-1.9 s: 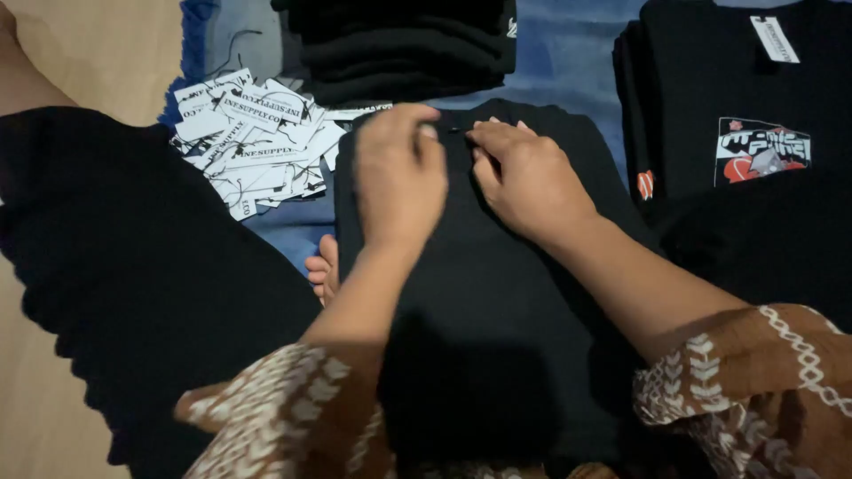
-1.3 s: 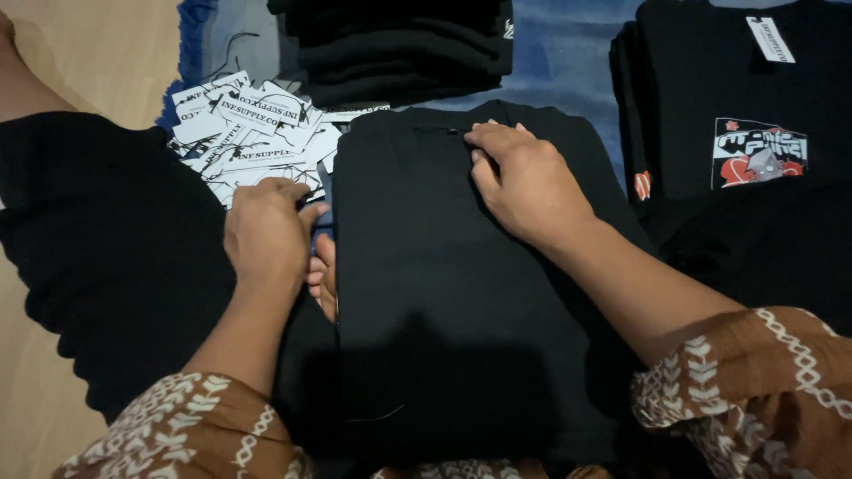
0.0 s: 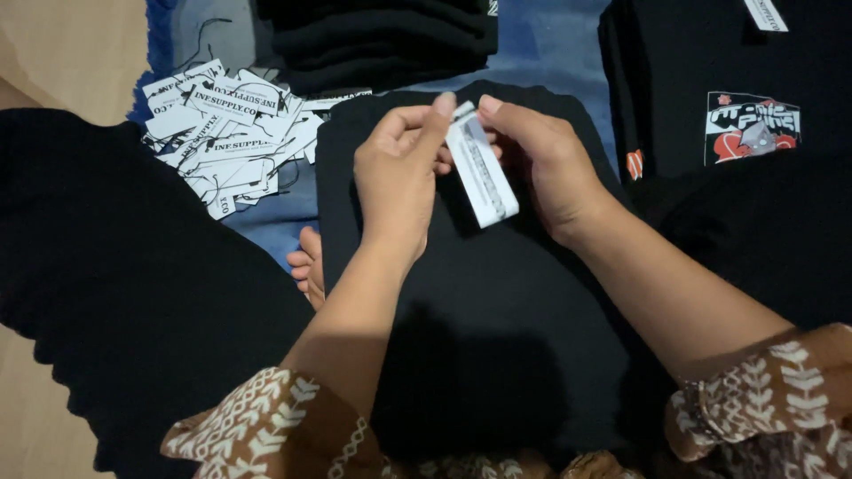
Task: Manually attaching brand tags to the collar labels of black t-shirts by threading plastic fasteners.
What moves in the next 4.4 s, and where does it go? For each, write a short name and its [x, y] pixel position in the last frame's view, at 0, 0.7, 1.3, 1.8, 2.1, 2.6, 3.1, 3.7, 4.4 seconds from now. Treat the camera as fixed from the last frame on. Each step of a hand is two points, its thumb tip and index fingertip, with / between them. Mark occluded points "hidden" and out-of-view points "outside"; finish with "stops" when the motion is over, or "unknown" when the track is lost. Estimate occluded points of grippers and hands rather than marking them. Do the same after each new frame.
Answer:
white brand tag with black string fastener: [482, 166] [478, 187] [471, 174] [475, 193] [476, 197] [465, 171] [474, 177] [451, 159] [411, 169]
left hand: [451, 102]/[448, 114] [488, 148]/[468, 105] [469, 140]/[462, 116] [491, 161]/[480, 132] [482, 166]/[476, 130] [462, 144]/[455, 115] [465, 130]/[462, 118] [415, 114]/[433, 109] [395, 116]/[390, 105]
right hand: [484, 99]/[466, 129] [479, 128]/[470, 126] [524, 89]/[500, 108] [486, 118]/[486, 139] [490, 112]/[475, 135] [508, 90]/[473, 125] [476, 119]/[478, 115] [554, 100]/[556, 85] [582, 113]/[586, 92]

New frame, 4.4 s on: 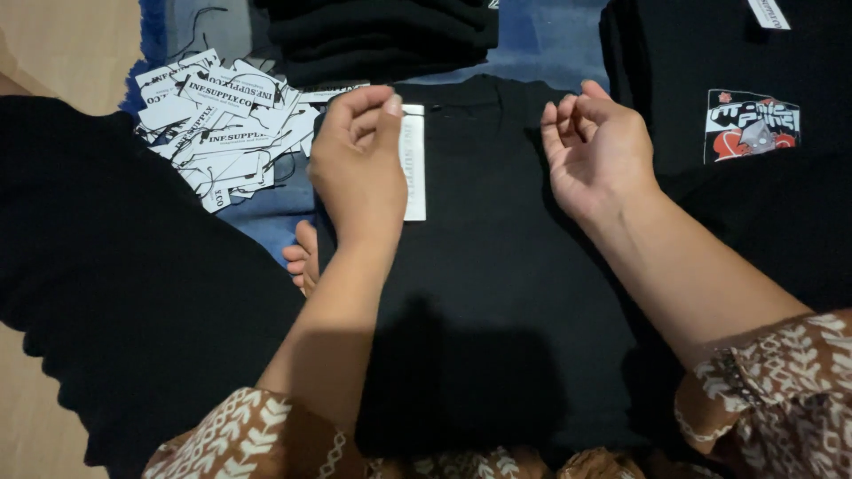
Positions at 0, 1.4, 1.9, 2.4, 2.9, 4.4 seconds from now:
white brand tag with black string fastener: [410, 162] [329, 173] [333, 168] [335, 167] [340, 165] [338, 156]
left hand: [394, 107]/[388, 96] [479, 124]/[471, 115] [434, 114]/[432, 113] [445, 122]/[447, 121] [443, 121]/[442, 123] [450, 119]/[453, 112]
right hand: [585, 104]/[589, 83] [492, 105]/[476, 127] [459, 137]/[461, 131] [469, 128]/[465, 116] [470, 120]/[463, 101] [474, 120]/[472, 124]

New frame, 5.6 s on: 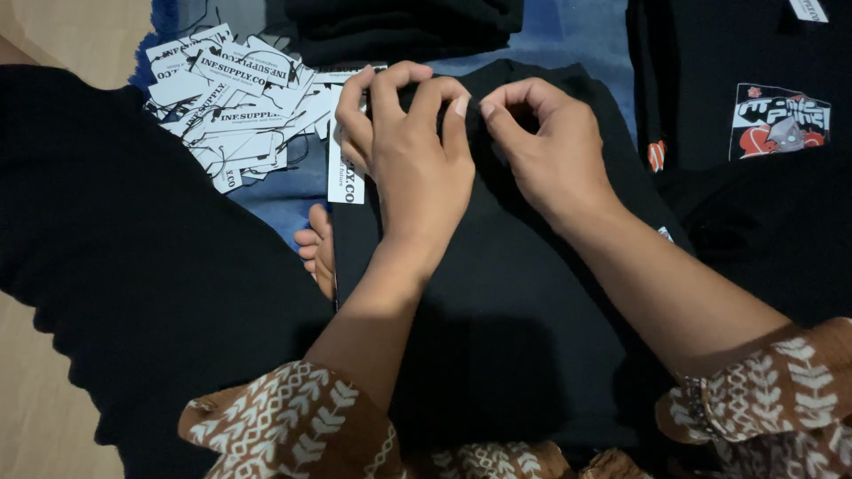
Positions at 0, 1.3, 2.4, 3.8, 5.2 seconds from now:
white brand tag with black string fastener: [346, 149] [342, 155] [344, 157] [349, 155] [367, 88]
left hand: [461, 105]/[463, 107] [467, 108]/[469, 109] [467, 109]/[467, 112] [475, 112]/[470, 114] [459, 115]/[437, 85]
right hand: [490, 109]/[486, 118] [486, 107]/[484, 117] [486, 119]/[486, 110] [486, 116]/[486, 114] [535, 109]/[517, 99]

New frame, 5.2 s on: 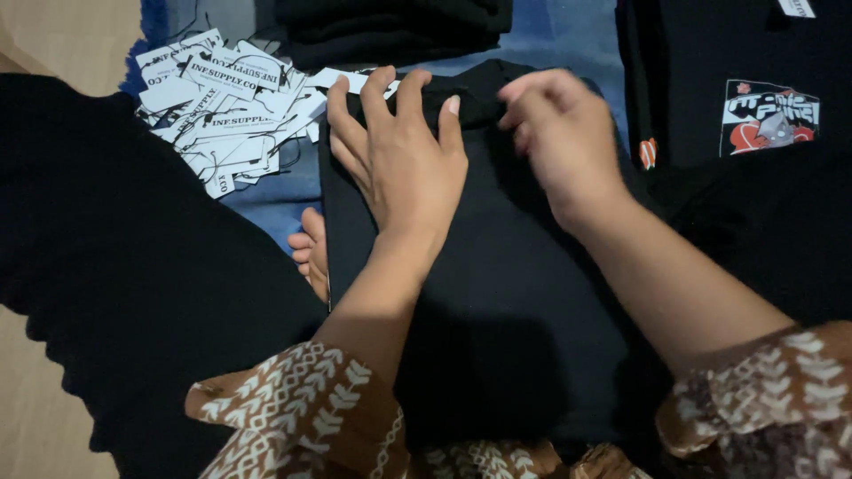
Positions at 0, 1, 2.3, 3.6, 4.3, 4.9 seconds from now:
white brand tag with black string fastener: [357, 84] [390, 139] [405, 169] [424, 136] [431, 133] [432, 119]
left hand: [449, 110]/[427, 81] [461, 113]/[385, 94] [414, 152]/[394, 113] [398, 113]/[394, 114] [470, 171]/[433, 107] [462, 122]/[444, 103]
right hand: [523, 103]/[506, 94] [475, 135]/[491, 112] [512, 115]/[514, 104] [541, 97]/[533, 85] [554, 99]/[544, 80] [549, 102]/[544, 66]

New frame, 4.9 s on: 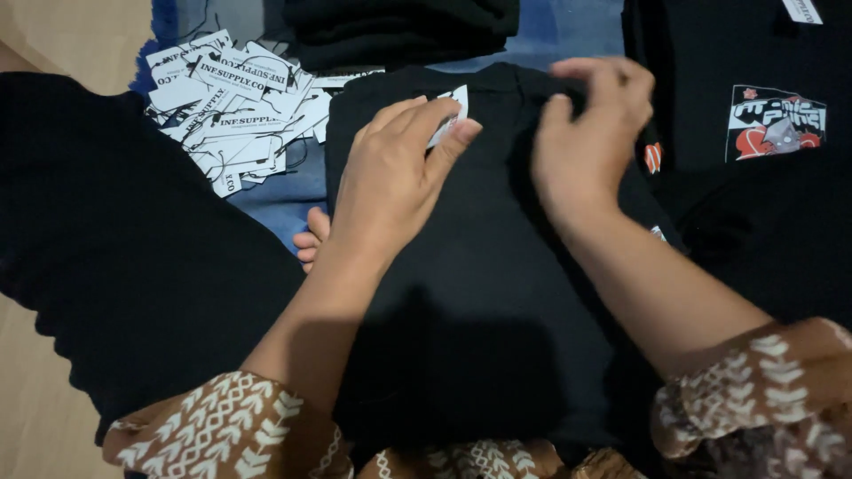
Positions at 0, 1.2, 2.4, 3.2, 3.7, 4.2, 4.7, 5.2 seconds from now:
white brand tag with black string fastener: [443, 126] [441, 124] [438, 135] [431, 132] stops
left hand: [473, 129]/[455, 110] [424, 103]/[459, 111] [477, 144]/[443, 114] [433, 121]/[437, 121] stops
right hand: [562, 109]/[558, 73] [515, 109]/[512, 90] [469, 155]/[473, 132] [434, 159]/[467, 159] [425, 181]/[462, 170] [422, 180]/[471, 175] [433, 130]/[466, 159] [439, 144]/[447, 138]

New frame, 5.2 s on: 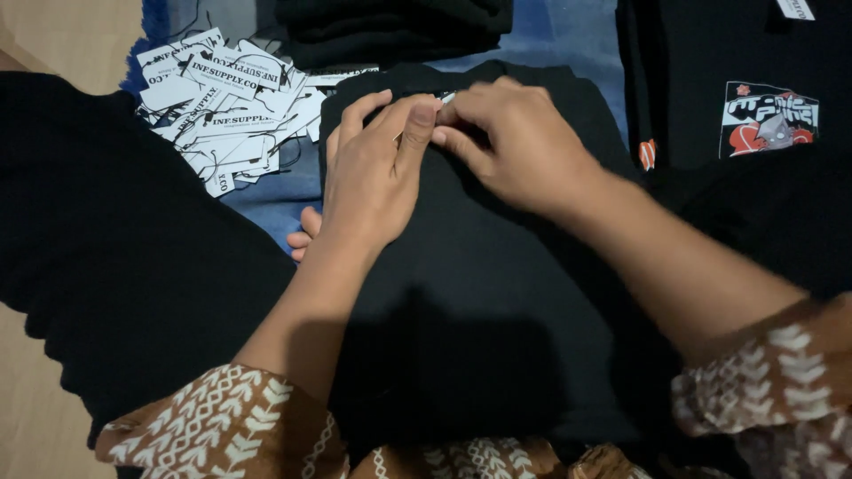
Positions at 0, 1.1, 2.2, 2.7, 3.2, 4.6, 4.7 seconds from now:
left hand: [431, 115]/[441, 113] [431, 105]/[445, 109] [435, 106]/[446, 111] [435, 107]/[446, 109] [440, 118]/[444, 113] [446, 121]/[456, 108] [457, 129]/[457, 107]
right hand: [441, 136]/[449, 131] [447, 158]/[455, 146] [441, 151]/[462, 148] [437, 146]/[451, 163] [437, 142]/[490, 137] [469, 144]/[469, 109] [466, 145]/[463, 118]

